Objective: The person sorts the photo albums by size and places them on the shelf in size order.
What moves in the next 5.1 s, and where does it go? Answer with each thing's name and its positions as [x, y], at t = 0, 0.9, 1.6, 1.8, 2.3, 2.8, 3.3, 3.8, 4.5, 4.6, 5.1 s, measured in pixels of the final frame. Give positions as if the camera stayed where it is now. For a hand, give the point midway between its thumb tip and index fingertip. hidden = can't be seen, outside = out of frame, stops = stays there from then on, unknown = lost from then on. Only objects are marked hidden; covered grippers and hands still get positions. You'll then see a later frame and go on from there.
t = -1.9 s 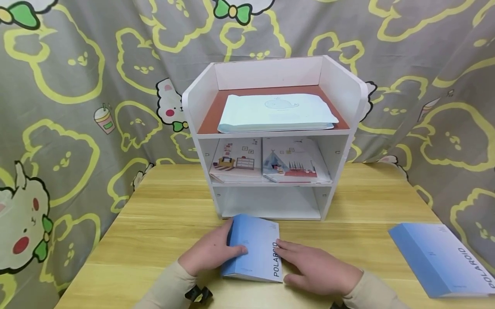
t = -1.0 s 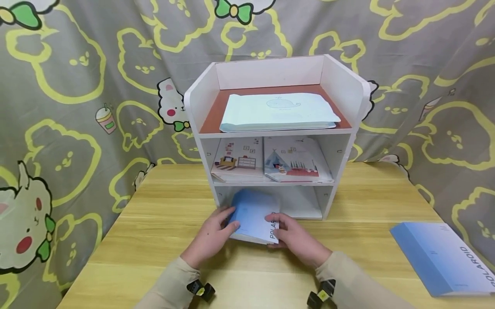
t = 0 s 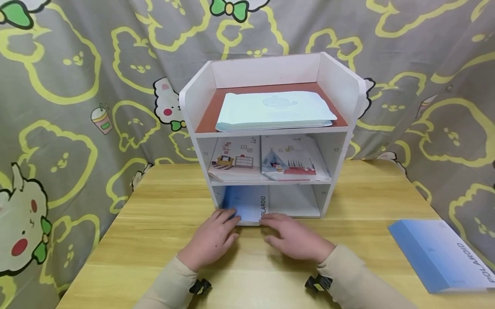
blue Polaroid photo album: [443, 255] [443, 255] [443, 255] [443, 255] [435, 256] [429, 256] [368, 256] [322, 257] [303, 257] stops
left hand: [239, 227] [239, 225] [253, 240] [256, 244] [257, 246] [256, 246] [256, 247] [257, 247] [266, 248] [269, 248] [286, 241]
right hand: [263, 229] [261, 226] [321, 219] [346, 216] unknown

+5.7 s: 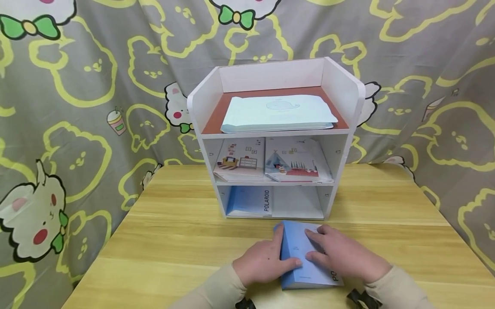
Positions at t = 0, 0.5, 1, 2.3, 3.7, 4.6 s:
blue Polaroid photo album: [308, 254] [301, 245] [296, 218] [302, 210] [300, 204] hidden
left hand: [292, 242] [282, 229] [274, 214] [292, 233] [294, 234] unknown
right hand: [307, 247] [322, 243] [319, 237] [327, 221] [310, 236] unknown

